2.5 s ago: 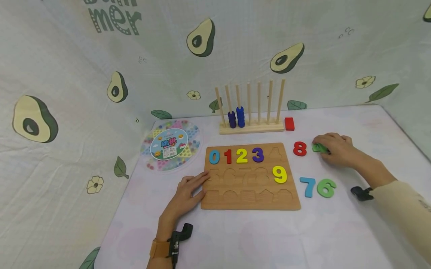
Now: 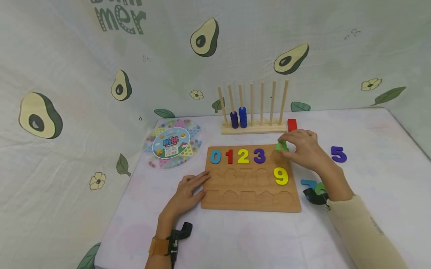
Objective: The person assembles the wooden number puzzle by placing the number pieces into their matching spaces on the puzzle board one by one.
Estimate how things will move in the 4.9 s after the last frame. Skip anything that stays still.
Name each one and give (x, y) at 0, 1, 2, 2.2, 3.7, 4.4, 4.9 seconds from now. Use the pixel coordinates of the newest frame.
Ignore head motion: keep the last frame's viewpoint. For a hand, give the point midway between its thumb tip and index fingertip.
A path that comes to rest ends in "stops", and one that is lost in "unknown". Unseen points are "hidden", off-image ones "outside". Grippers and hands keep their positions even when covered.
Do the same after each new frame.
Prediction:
green wooden number 4: (281, 146) (279, 153) stops
right hand: (283, 147) (278, 155) (277, 157) (281, 152) (337, 141) (343, 152) (343, 156)

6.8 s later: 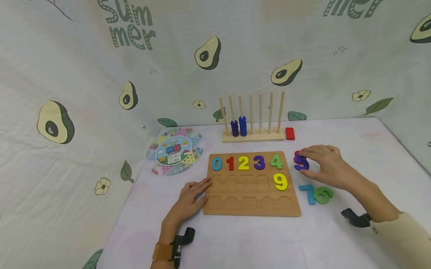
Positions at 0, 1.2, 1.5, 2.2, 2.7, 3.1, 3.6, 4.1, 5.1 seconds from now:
purple wooden number 5: (301, 163) (263, 175) (258, 177) (241, 179) (233, 182) (226, 182) (221, 182) (217, 183) (216, 182)
right hand: (304, 166) (264, 179) (257, 181) (240, 183) (231, 185) (225, 186) (219, 185) (215, 186) (237, 183)

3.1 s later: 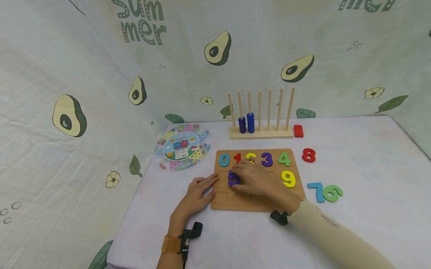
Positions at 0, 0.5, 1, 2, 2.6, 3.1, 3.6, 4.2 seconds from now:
purple wooden number 5: (234, 179) (228, 178) (225, 179) stops
right hand: (233, 182) (227, 181) (223, 182) (245, 179) (290, 182) (319, 188) (336, 194) (335, 194)

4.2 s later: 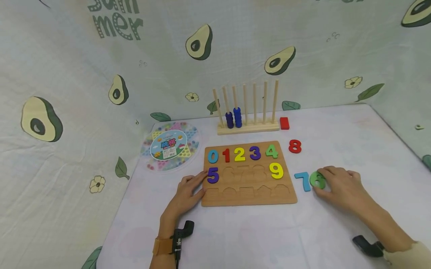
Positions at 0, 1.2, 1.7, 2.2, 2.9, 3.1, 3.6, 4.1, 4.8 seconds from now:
green wooden number 6: (318, 180) (295, 172) (284, 172) (274, 172) (258, 173) (253, 173) (244, 173) (241, 174) (238, 173)
right hand: (322, 183) (299, 176) (287, 175) (278, 176) (260, 176) (255, 177) (246, 176) (242, 177) (238, 176)

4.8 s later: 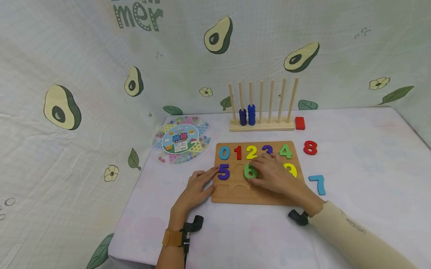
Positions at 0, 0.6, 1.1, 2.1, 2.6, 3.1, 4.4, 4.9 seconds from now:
green wooden number 6: (251, 172) (246, 173) (242, 172) stops
right hand: (251, 175) (246, 175) (242, 175) (244, 172) (269, 179) (294, 180) (316, 187) (319, 189)

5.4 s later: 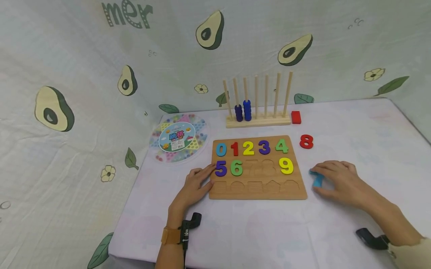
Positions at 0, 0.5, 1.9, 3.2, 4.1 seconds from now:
blue wooden number 7: (317, 179) (313, 177) (294, 175) (277, 173) (268, 170)
right hand: (316, 183) (312, 180) (293, 178) (277, 178) (266, 174)

